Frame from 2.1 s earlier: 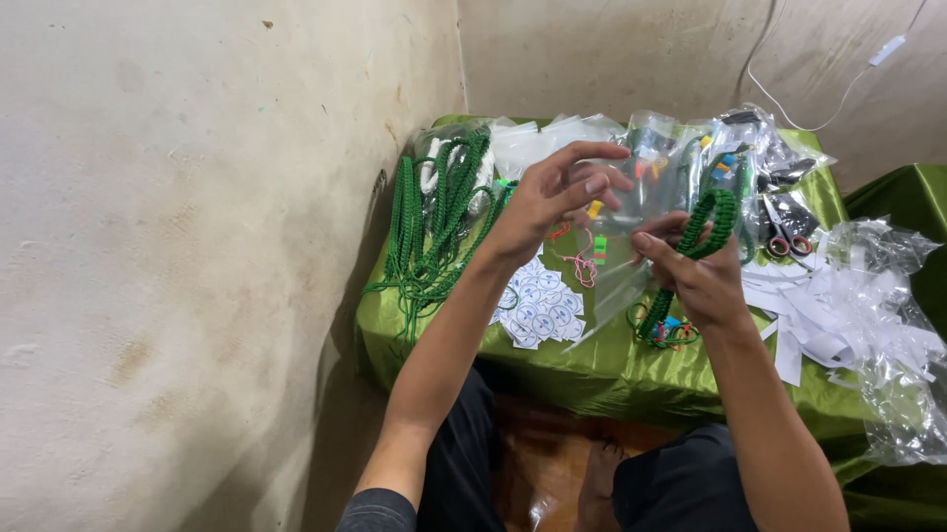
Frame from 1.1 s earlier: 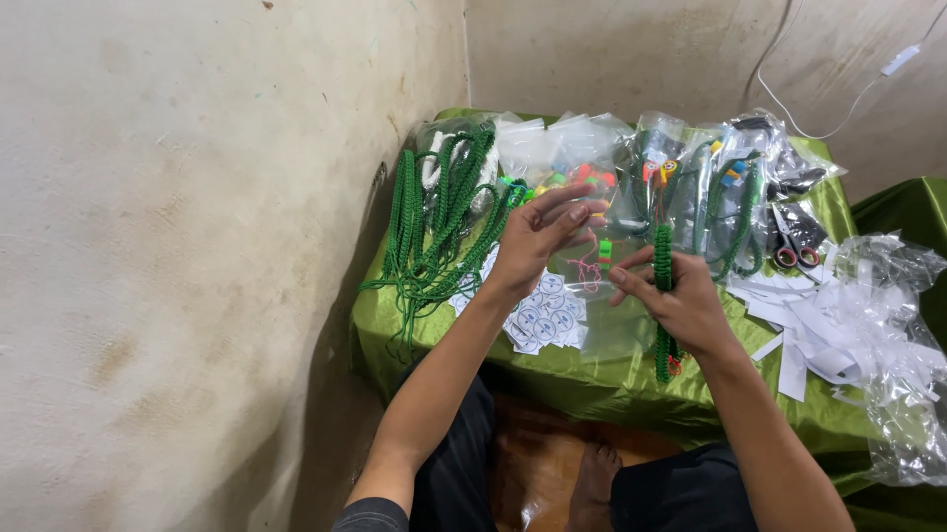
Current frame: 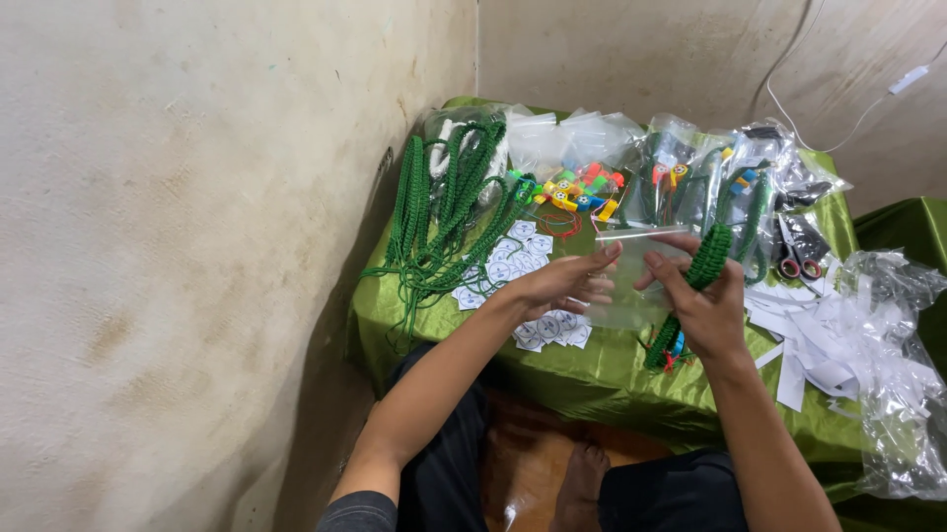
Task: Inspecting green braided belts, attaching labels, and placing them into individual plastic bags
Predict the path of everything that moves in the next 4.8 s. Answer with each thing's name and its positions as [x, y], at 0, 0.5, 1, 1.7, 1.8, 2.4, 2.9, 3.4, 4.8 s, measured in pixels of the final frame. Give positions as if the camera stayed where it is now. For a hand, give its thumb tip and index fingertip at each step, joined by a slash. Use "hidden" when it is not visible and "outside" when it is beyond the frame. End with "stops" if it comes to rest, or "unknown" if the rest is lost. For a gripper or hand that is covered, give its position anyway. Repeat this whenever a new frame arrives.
green braided belt with blue whistle: [690, 293] [667, 301] [661, 305] [689, 297] [691, 292] [675, 277] [662, 279] [651, 288] [664, 265]
clear plastic bag: [629, 281] [593, 269] [602, 291] [564, 320] [563, 321] [560, 329] [560, 331] [560, 331] [573, 334]
left hand: [613, 243]/[608, 268] [546, 189]/[567, 177] [585, 215]/[609, 212] [601, 289]/[600, 270] [604, 296]/[601, 276] [605, 302]/[606, 282] [603, 305]/[604, 288] [612, 302]/[601, 300] [619, 322]/[633, 297]
right hand: [650, 253]/[652, 237] [623, 286]/[623, 278] [614, 293]/[616, 283] [664, 280]/[649, 247] [656, 284]/[664, 246] [647, 296]/[647, 249] [641, 299]/[640, 250] [632, 304]/[623, 258] [718, 271]/[698, 249]

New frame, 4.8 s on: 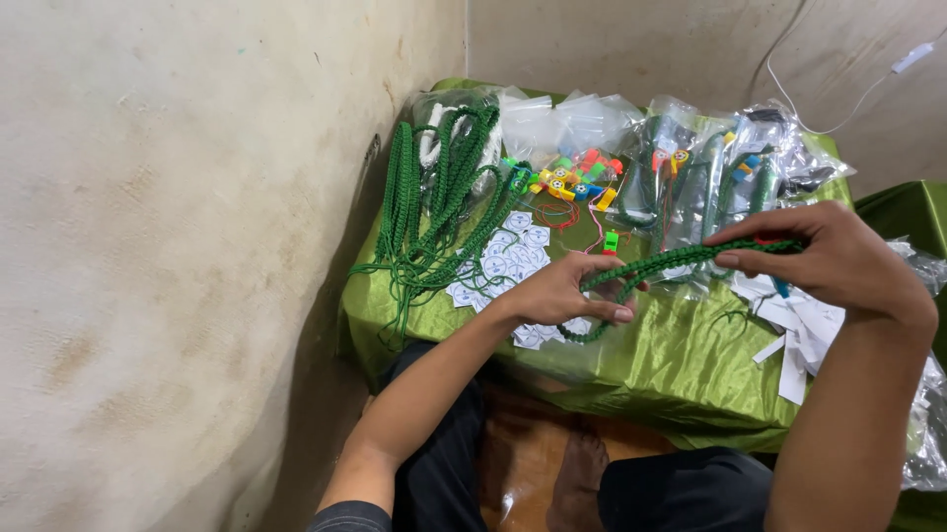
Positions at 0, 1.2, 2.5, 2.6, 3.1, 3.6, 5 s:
green braided belt with blue whistle: [673, 260] [613, 278] [599, 290] [604, 292] [600, 282] [591, 300] [586, 299]
clear plastic bag: [577, 332] [582, 310] [571, 318] [572, 320] [580, 320] [580, 329] [570, 328]
left hand: [626, 321]/[641, 293] [619, 248]/[639, 214] [622, 315]/[640, 265] [625, 326]/[648, 276] [627, 318]/[642, 239] [626, 316]/[644, 259] [621, 296]/[631, 275]
right hand: [731, 267]/[710, 243] [650, 274]/[640, 244] [731, 203]/[731, 180] [719, 211]/[721, 189] [715, 207]/[721, 185] [708, 267]/[614, 247] [691, 226]/[678, 208]

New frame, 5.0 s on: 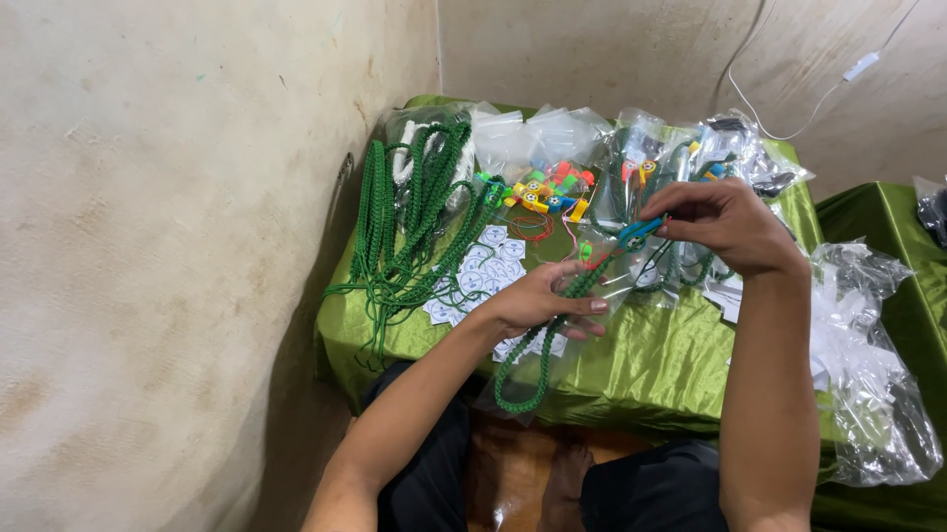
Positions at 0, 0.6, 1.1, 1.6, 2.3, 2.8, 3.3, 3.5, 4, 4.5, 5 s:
green braided belt with blue whistle: [562, 310] [576, 321] [569, 334] [566, 343] [560, 351] [560, 357] [565, 339] [562, 329] [562, 342] [561, 350] [564, 342]
clear plastic bag: [547, 340] [558, 341] [560, 348] [557, 352] [555, 354] [557, 360] [565, 343] [562, 334] [562, 342] [561, 350] [564, 342]
left hand: [596, 306]/[605, 284] [605, 302]/[604, 282] [611, 297]/[611, 274] [612, 307]/[620, 266] [615, 318]/[622, 287] [619, 321]/[621, 292] [611, 305]/[617, 268] [602, 295]/[605, 251] [618, 320]/[626, 271] [615, 315]/[616, 273] [617, 317]/[617, 270]
right hand: [660, 235]/[646, 217] [641, 229]/[638, 220] [622, 240]/[603, 227] [609, 259]/[597, 254] [611, 273]/[595, 278] [593, 290]/[590, 244] [649, 265]/[584, 217] [603, 319]/[591, 300] [674, 250]/[660, 229] [598, 282]/[579, 284] [640, 238]/[608, 204]

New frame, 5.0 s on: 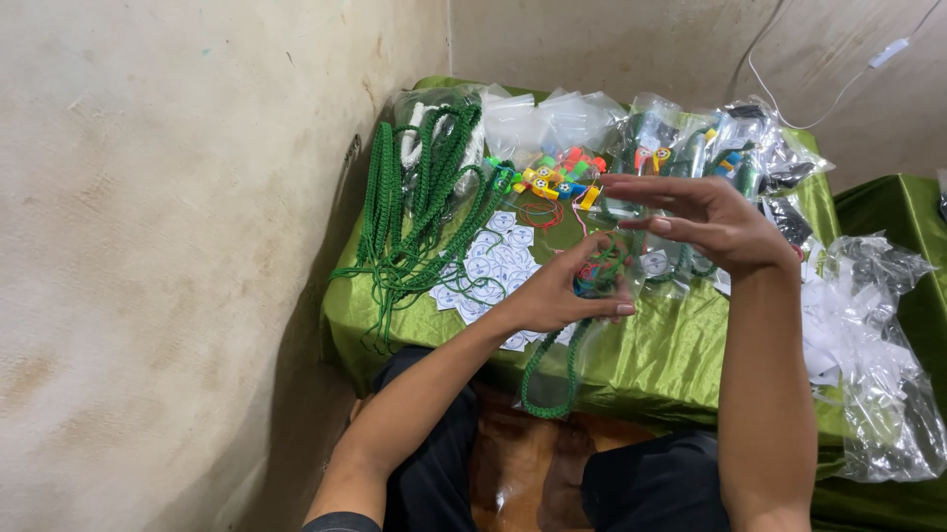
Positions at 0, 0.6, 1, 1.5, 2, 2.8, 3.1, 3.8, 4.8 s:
green braided belt with blue whistle: [571, 331] [569, 333] [565, 332] [566, 332] [566, 334] [581, 309] [621, 280] [619, 281] [635, 274]
clear plastic bag: [571, 331] [569, 333] [565, 333] [566, 332] [566, 334] [584, 306] [627, 268] [630, 266] [641, 261]
left hand: [625, 306]/[626, 259] [626, 313]/[633, 263] [619, 305]/[623, 253] [620, 294]/[619, 249] [624, 307]/[621, 251] [621, 311]/[627, 232] [622, 328]/[634, 255] [628, 316]/[642, 251] [631, 291]/[644, 242]
right hand: [651, 227]/[618, 191] [639, 253]/[604, 213] [660, 227]/[644, 218] [612, 257]/[605, 246] [592, 277]/[600, 269] [623, 233]/[620, 233] [647, 225]/[649, 222] [654, 219]/[678, 178] [663, 243]/[669, 167]

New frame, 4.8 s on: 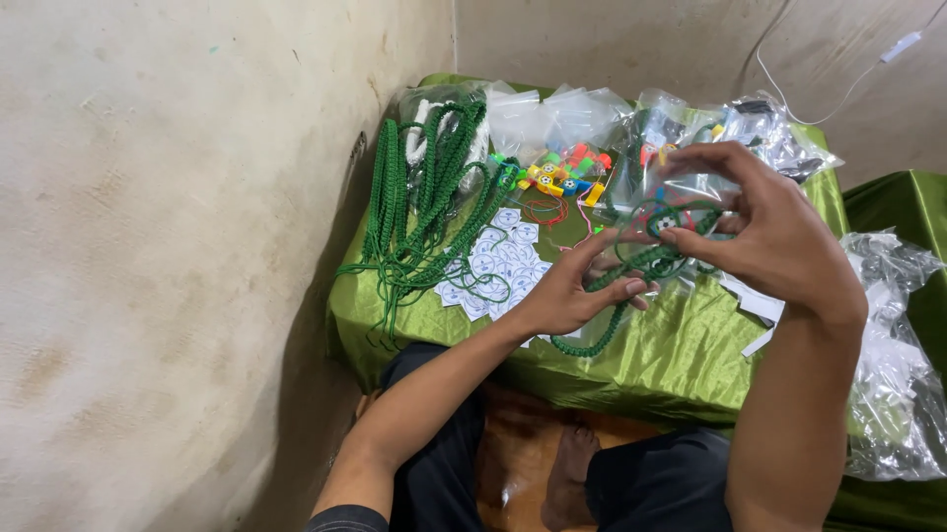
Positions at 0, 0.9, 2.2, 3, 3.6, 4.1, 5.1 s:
green braided belt with blue whistle: [639, 272] [618, 261] [549, 240] [617, 298] [622, 302] [611, 292] [675, 235]
clear plastic bag: [645, 259] [622, 241] [551, 226] [637, 273] [641, 282] [622, 268] [686, 207]
small white label with blue logo: hidden hidden hidden [736, 201] [700, 224] [628, 261] [643, 230]
left hand: [636, 288]/[648, 240] [637, 306]/[641, 233] [589, 275]/[580, 204] [607, 342]/[626, 270] [609, 344]/[628, 270] [613, 328]/[624, 257] [632, 303]/[630, 242]
right hand: [667, 241]/[674, 165] [689, 183]/[701, 168] [592, 271]/[589, 265] [765, 205]/[769, 178] [721, 220]/[715, 198] [703, 219]/[691, 219] [671, 231]/[668, 208]

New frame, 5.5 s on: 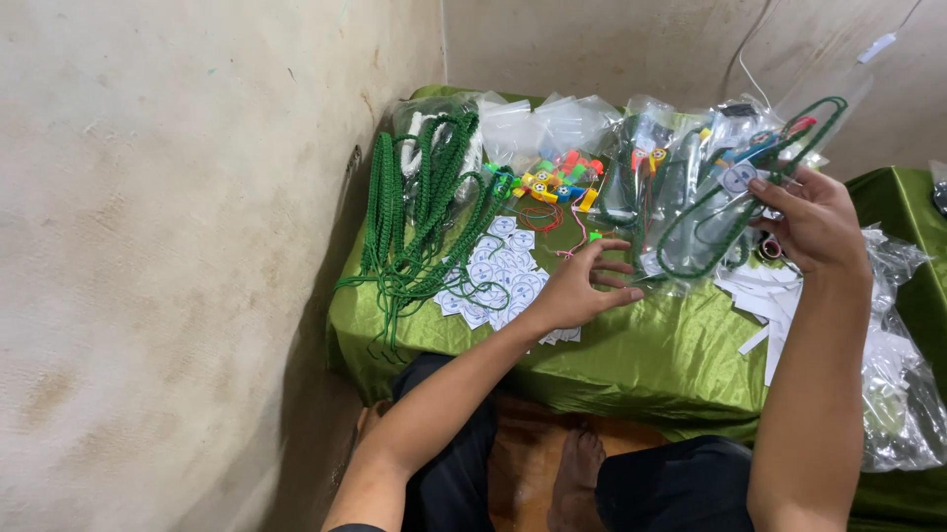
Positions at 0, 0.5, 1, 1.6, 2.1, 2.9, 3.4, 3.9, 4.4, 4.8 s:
green braided belt with blue whistle: [735, 195] [727, 205] [721, 210] [711, 220] stops
clear plastic bag: [747, 180] [732, 190] [724, 195] [714, 205] stops
small white label with blue logo: [737, 179] [724, 185] [711, 187] [706, 198] stops
clear plastic bag: hidden hidden hidden hidden [581, 131] [581, 156] [591, 178] [727, 221] [644, 204] [584, 249]
left hand: [636, 299]/[627, 249] [636, 314]/[636, 277] [645, 274]/[648, 269] [635, 268]/[638, 255] [621, 303]/[620, 291] [623, 237]/[638, 216] [613, 163]/[621, 142] [482, 156]/[516, 137] [706, 292]/[674, 232] [605, 219]/[629, 197]
right hand: [759, 183]/[761, 167] [741, 188]/[757, 175] [719, 182]/[753, 158] [703, 202]/[728, 170] [588, 199]/[585, 174] [655, 150]/[650, 141] [699, 207]/[692, 205] [766, 240]/[760, 238] [705, 239]/[699, 240] [650, 265]/[645, 264]

